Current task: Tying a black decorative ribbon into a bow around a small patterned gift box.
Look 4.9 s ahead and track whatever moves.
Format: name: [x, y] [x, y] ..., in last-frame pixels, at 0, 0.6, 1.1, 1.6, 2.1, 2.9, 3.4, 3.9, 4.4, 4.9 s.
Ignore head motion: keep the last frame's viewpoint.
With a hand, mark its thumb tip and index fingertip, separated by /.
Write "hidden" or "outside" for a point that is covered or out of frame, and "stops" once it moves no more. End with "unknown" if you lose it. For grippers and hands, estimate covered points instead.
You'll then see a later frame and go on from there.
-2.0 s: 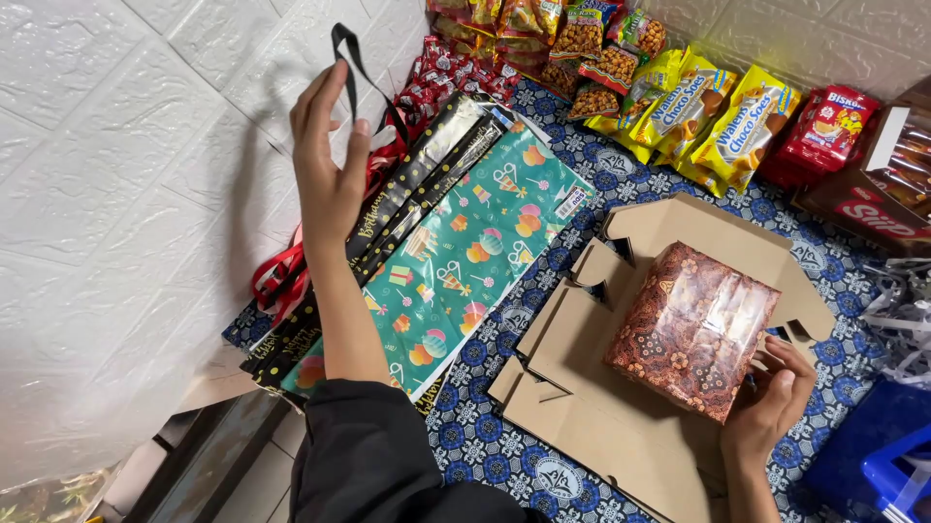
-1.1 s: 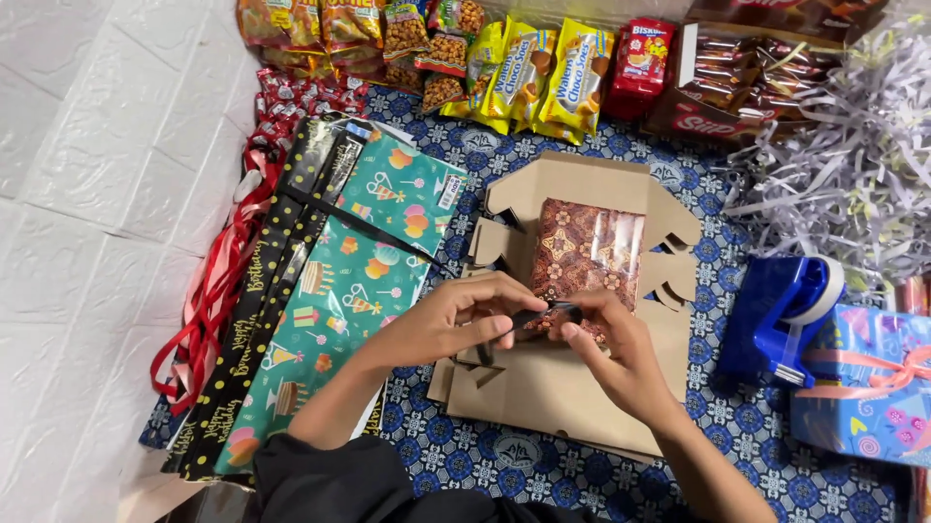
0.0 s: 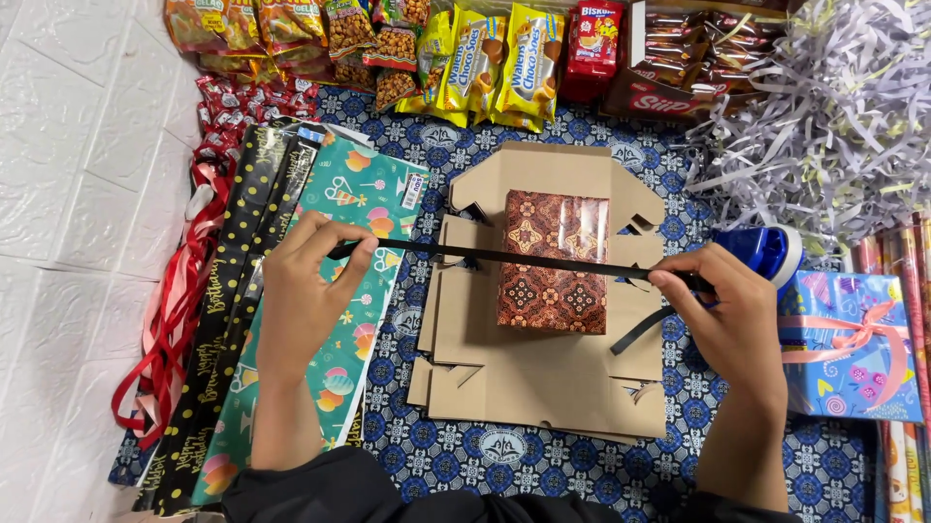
black ribbon: [502, 257] [521, 254] [533, 196] [550, 175] [525, 207] [497, 221] [484, 251] [485, 260] [477, 264] [471, 264]
brown batik-patterned gift box: [554, 261] [554, 261] [554, 261] [540, 280] [525, 318] [520, 317] [555, 288] [543, 266] stops
left hand: [371, 244]/[372, 244] [401, 234]/[390, 247] [433, 216]/[437, 224] [473, 245]/[473, 246] [459, 258]/[474, 265] [459, 253]/[471, 248] [486, 270]/[493, 281] [460, 254]/[465, 266] [433, 243]/[416, 268] [399, 246]/[386, 264]
right hand: [654, 274]/[658, 276] [648, 265]/[645, 268] [651, 217]/[648, 221] [611, 229]/[604, 233] [573, 256]/[565, 246] [551, 300]/[548, 263] [598, 246]/[600, 267] [612, 234]/[609, 243] [683, 247]/[658, 235] [716, 254]/[692, 231]

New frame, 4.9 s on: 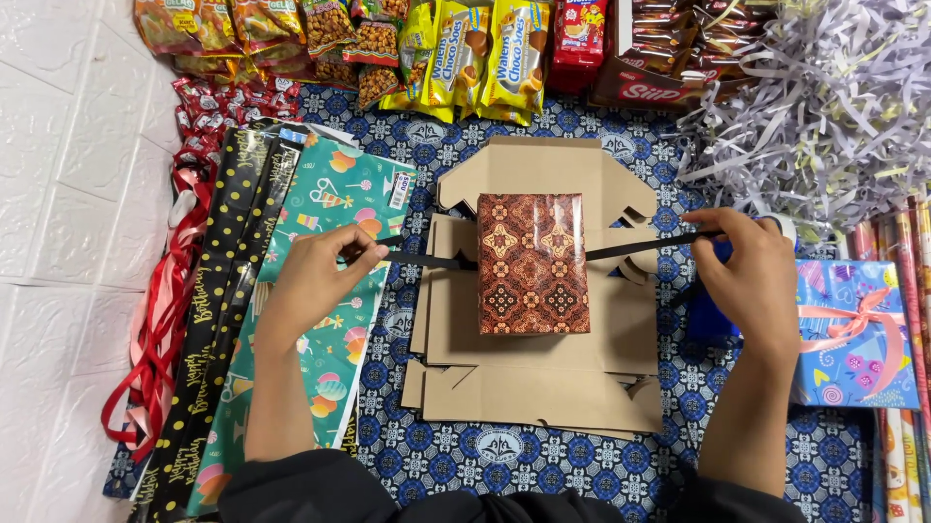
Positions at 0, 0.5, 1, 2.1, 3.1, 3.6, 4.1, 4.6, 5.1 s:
black ribbon: [460, 264] [456, 261] [456, 259] [456, 256] [454, 259] [457, 258] [455, 259] [473, 247] [621, 219]
left hand: [385, 249]/[373, 267] [329, 244]/[314, 249] [300, 245]/[294, 239] [253, 231]/[251, 223] [225, 227]/[215, 231] [210, 207]/[194, 210] [143, 153]/[117, 173] [336, 119]/[306, 144] [393, 161]/[373, 170]
right hand: [709, 245]/[684, 222] [739, 232]/[728, 230] [758, 257]/[742, 247] [793, 259]/[790, 263] unknown

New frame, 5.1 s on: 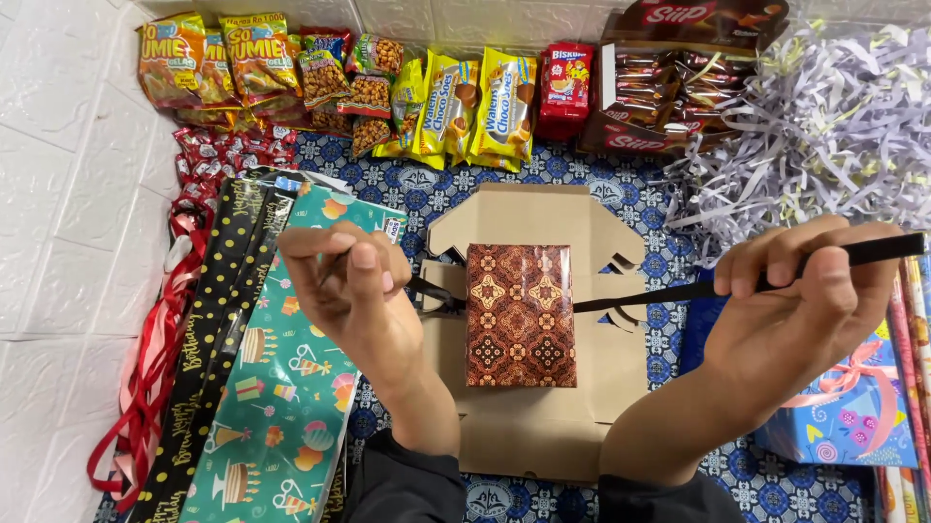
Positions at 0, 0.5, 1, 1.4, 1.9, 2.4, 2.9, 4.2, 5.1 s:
black ribbon: [589, 305] [597, 229] [602, 248] [604, 316] [628, 341] [628, 328] [622, 329] [608, 308] [615, 262]
brown batik-patterned gift box: [519, 315] [519, 315] [534, 323] [541, 340] [541, 340] [550, 337] stops
left hand: [364, 248]/[347, 253] [455, 213]/[463, 217] [478, 252]/[487, 257] [422, 238]/[433, 239] [459, 291]/[472, 282] [407, 314]/[409, 308] [387, 347]/[393, 332] [523, 283]/[537, 264] [557, 253]/[566, 239]
right hand: [827, 246]/[804, 267] [588, 240]/[575, 228] [589, 255]/[574, 244] [675, 255]/[652, 266] [781, 313]/[764, 328] [877, 342]/[834, 346] [845, 340]/[824, 355] [729, 273]/[707, 278] [633, 282]/[644, 277]

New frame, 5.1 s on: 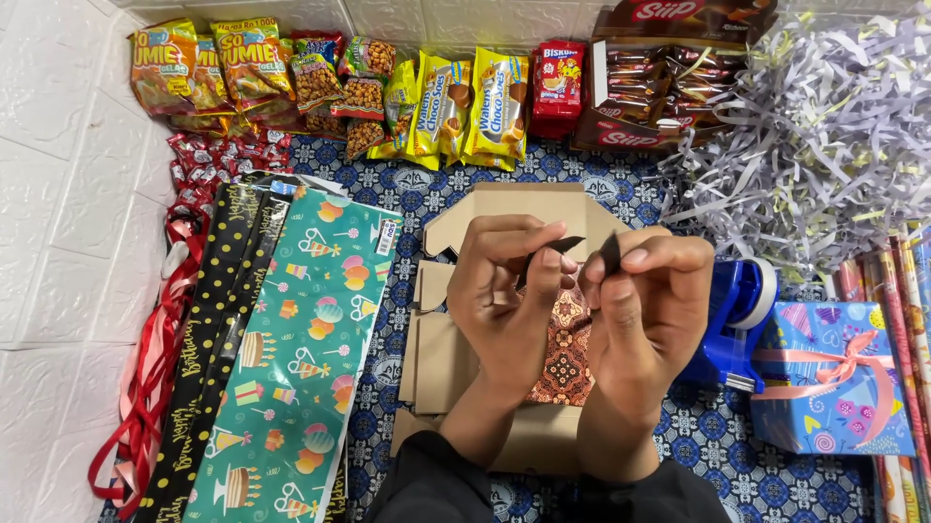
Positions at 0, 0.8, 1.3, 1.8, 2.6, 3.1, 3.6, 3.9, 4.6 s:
black ribbon: [605, 256] [589, 274] [591, 270] [582, 267] [593, 272] [625, 277] [635, 259] [624, 247] [597, 238]
left hand: [547, 248]/[556, 234] [605, 288]/[607, 261] [570, 258]/[564, 267] [570, 261]/[581, 259] [580, 269]/[587, 270] [603, 290]/[614, 285] [600, 273]/[614, 263] [585, 255]/[599, 247] [514, 227]/[524, 229]
right hand: [624, 276]/[635, 270] [622, 261]/[634, 255] [620, 274]/[620, 262] [613, 303]/[600, 303] [599, 278]/[615, 251] [636, 272]/[617, 263] [676, 263]/[645, 222] [687, 252]/[650, 214] [699, 227]/[702, 202]

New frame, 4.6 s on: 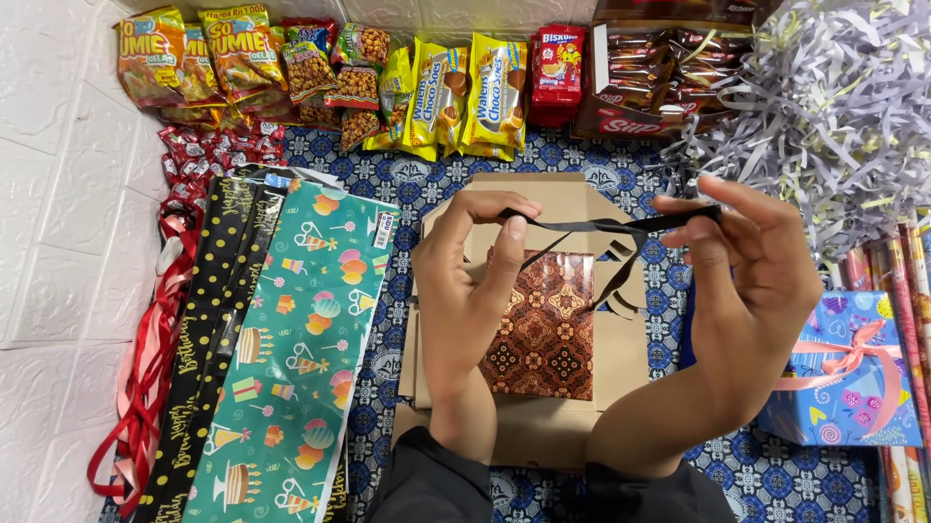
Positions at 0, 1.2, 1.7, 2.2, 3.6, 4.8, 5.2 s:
black ribbon: [599, 228] [543, 282] [541, 290] [540, 298] stops
left hand: [513, 218]/[524, 220] [353, 255]/[359, 264] [347, 261]/[351, 270] [324, 249]/[308, 215] [517, 300]/[500, 300] [515, 299]/[527, 294] [528, 302]/[526, 300]
right hand: [705, 215]/[709, 189] [773, 264]/[759, 255] [771, 270]/[761, 265] [820, 262]/[836, 236] [567, 292]/[583, 296] [574, 304]/[558, 298] [562, 306]/[559, 305]

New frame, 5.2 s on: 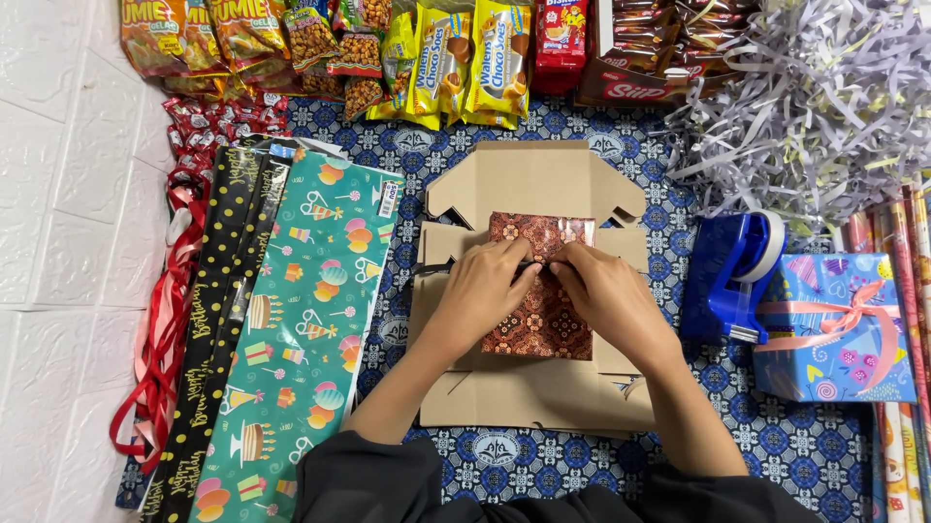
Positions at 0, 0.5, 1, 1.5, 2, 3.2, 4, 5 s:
black ribbon: [543, 266] [545, 266] [542, 264] [542, 261] [540, 258] [534, 250] stops
brown batik-patterned gift box: [540, 286] [543, 285] [539, 281] [541, 281] [543, 278] [535, 268] stops
left hand: [530, 266]/[528, 265] [526, 268]/[524, 273] [528, 269]/[532, 261] [528, 266]/[534, 265] [528, 264]/[532, 267] [521, 253]/[523, 252] stops
right hand: [564, 269]/[561, 270] [571, 262]/[572, 261] [556, 265]/[564, 264] [556, 262]/[570, 257] [553, 261]/[565, 266] [549, 256]/[549, 254] [552, 250]/[561, 254] [555, 250]/[560, 255]

